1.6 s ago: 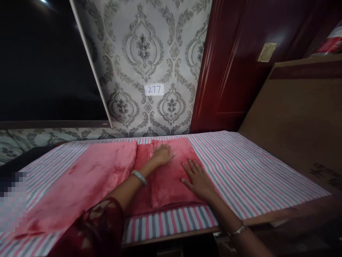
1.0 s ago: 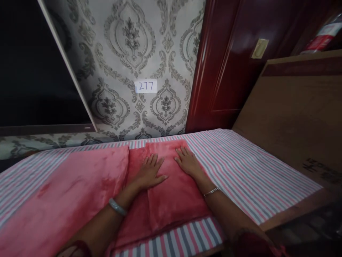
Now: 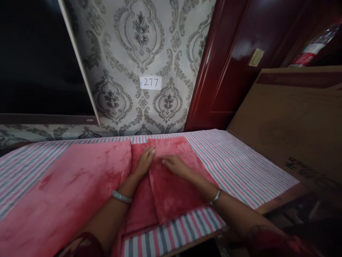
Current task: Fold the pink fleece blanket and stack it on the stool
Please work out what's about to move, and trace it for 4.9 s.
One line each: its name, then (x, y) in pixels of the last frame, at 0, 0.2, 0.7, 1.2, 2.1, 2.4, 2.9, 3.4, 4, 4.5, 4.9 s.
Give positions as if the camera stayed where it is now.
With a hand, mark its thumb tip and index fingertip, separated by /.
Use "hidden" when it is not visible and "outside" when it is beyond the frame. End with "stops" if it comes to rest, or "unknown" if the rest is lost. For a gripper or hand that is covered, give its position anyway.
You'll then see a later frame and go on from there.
left hand: (154, 151)/(157, 146) (159, 159)/(157, 150) (156, 157)/(152, 148) (153, 140)/(151, 142) (155, 146)/(150, 140) (180, 179)/(173, 161) (181, 191)/(174, 168) (181, 192)/(174, 168) (185, 209)/(179, 181) (183, 212)/(176, 183) (172, 165)/(167, 151)
right hand: (162, 162)/(156, 157) (170, 142)/(171, 135) (169, 145)/(171, 140) (169, 145)/(171, 140) (174, 142)/(174, 136) (184, 162)/(182, 152) unknown

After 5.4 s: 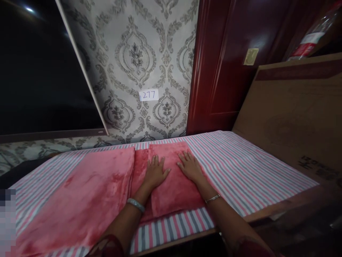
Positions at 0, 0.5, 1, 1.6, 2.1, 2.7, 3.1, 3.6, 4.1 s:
left hand: (169, 169)/(163, 158) (170, 154)/(165, 146) (167, 154)/(160, 147) (175, 175)/(167, 161) (180, 196)/(172, 174) (134, 201)/(130, 180) (134, 205)/(126, 186) (137, 188)/(129, 173) (136, 188)/(129, 173)
right hand: (178, 163)/(179, 154) (176, 149)/(177, 142) (173, 152)/(175, 146) (179, 157)/(179, 150) (182, 174)/(183, 162) (183, 176)/(184, 164) unknown

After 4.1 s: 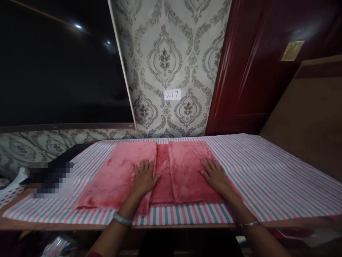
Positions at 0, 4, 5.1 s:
pink fleece blanket: (158, 173) (161, 168) (177, 175)
right hand: (201, 171)/(202, 161) (178, 144)/(174, 137) (198, 223)/(192, 197)

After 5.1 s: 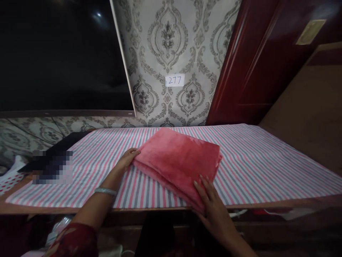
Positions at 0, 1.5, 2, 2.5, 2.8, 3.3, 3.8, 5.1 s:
pink fleece blanket: (179, 163) (181, 111) (177, 157) (178, 156) (180, 156) (179, 157) (181, 157) (178, 157)
left hand: (142, 151)/(141, 150) (125, 104)/(125, 100) (138, 179)/(140, 173) (148, 166)/(143, 171) (151, 169)/(149, 170) (152, 170)/(151, 174) (150, 171)/(148, 173) (161, 147)/(162, 137)
right hand: (198, 204)/(194, 183) (245, 105)/(241, 91) (225, 177)/(219, 167) (223, 168)/(220, 160) (225, 170)/(222, 169) (220, 172)/(212, 162) (223, 174)/(220, 166) (213, 143)/(213, 140)

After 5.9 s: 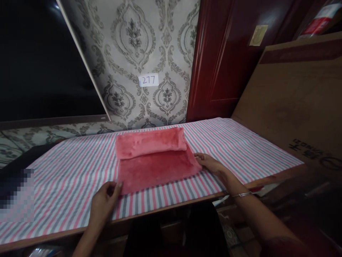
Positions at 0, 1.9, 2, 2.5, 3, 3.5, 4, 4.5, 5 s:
left hand: (123, 184)/(117, 189) (122, 160)/(122, 163) (119, 160)/(121, 164) (126, 158)/(126, 160) unknown

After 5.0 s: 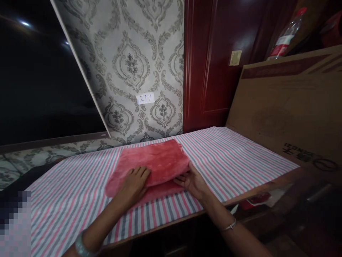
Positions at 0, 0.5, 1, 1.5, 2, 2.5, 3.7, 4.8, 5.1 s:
pink fleece blanket: (151, 168) (156, 171) stops
left hand: (144, 182)/(150, 172) (119, 189)/(125, 178) (120, 201)/(118, 188) (125, 196)/(116, 204) (126, 162)/(126, 160) (129, 150)/(126, 144) (124, 178)/(120, 167) (155, 179)/(151, 165) (146, 180)/(139, 169)
right hand: (188, 161)/(179, 163) (183, 161)/(185, 147) (191, 171)/(190, 162) (185, 157)/(185, 152) (177, 149)/(178, 145) (174, 146)/(174, 137) (189, 167)/(190, 157) (161, 174)/(161, 160) (169, 172)/(170, 161)

